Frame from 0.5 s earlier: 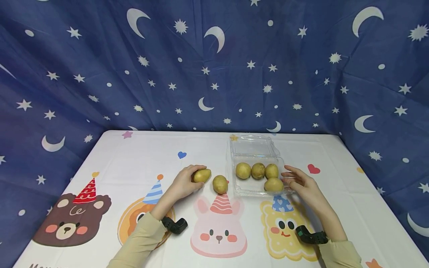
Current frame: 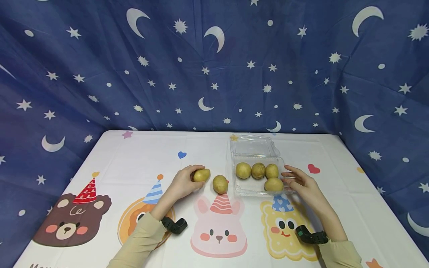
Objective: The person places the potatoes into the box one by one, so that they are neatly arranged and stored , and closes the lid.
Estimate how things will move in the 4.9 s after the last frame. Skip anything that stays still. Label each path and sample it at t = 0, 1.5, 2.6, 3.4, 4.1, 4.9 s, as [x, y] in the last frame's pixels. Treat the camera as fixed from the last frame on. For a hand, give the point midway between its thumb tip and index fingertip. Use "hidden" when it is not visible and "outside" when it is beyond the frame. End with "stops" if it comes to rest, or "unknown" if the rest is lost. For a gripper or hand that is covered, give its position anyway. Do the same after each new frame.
oval yellow potato: [202, 176] [215, 169] [243, 172] [256, 174] [259, 175] [259, 181]
left hand: [204, 175] [216, 170] [244, 172] [257, 175] [261, 175] [260, 179]

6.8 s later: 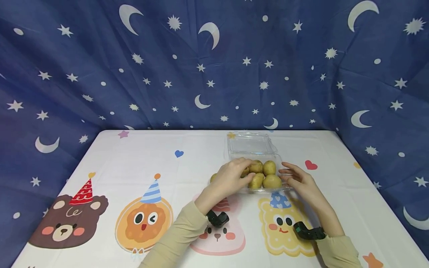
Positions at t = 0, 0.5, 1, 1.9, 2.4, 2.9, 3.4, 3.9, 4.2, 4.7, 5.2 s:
left hand: [255, 169] [246, 170] [232, 169] [222, 175] [221, 179] stops

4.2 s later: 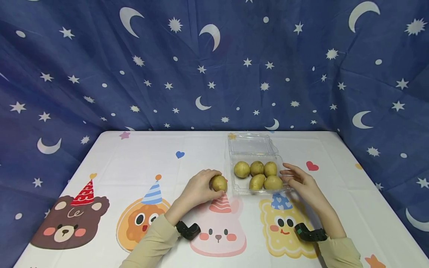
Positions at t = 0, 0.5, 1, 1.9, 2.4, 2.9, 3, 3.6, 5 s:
round yellow potato: [219, 183] [220, 183] [221, 183] [224, 180] [230, 178] [238, 177] [239, 177] [243, 176] [242, 180]
left hand: [222, 184] [222, 183] [223, 182] [226, 180] [232, 179] [240, 178] [241, 178] stops

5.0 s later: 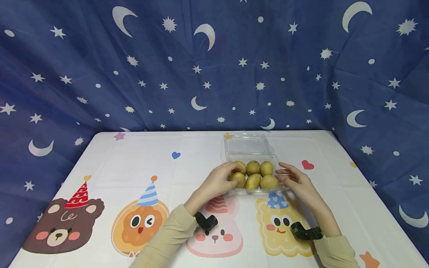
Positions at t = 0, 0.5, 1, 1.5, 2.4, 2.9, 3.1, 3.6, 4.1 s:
left hand: [240, 175] [240, 174] [235, 167] [231, 160] [219, 148] [221, 146] [222, 145] stops
right hand: [280, 171] [279, 170] [279, 170] [282, 164] [276, 148] [272, 145] stops

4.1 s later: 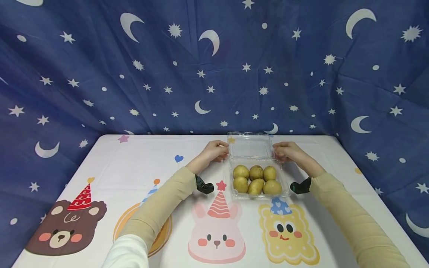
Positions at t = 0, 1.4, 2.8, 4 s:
clear plastic box lid: [251, 145] [256, 137] [258, 158] [258, 174]
left hand: [227, 148] [229, 142] [230, 157] [229, 173]
right hand: [274, 148] [281, 141] [291, 156] [290, 175]

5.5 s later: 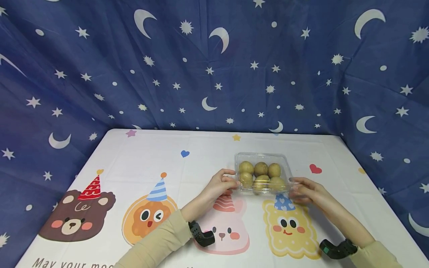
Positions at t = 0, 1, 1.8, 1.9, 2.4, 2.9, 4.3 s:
right hand: [291, 183] [290, 190] stops

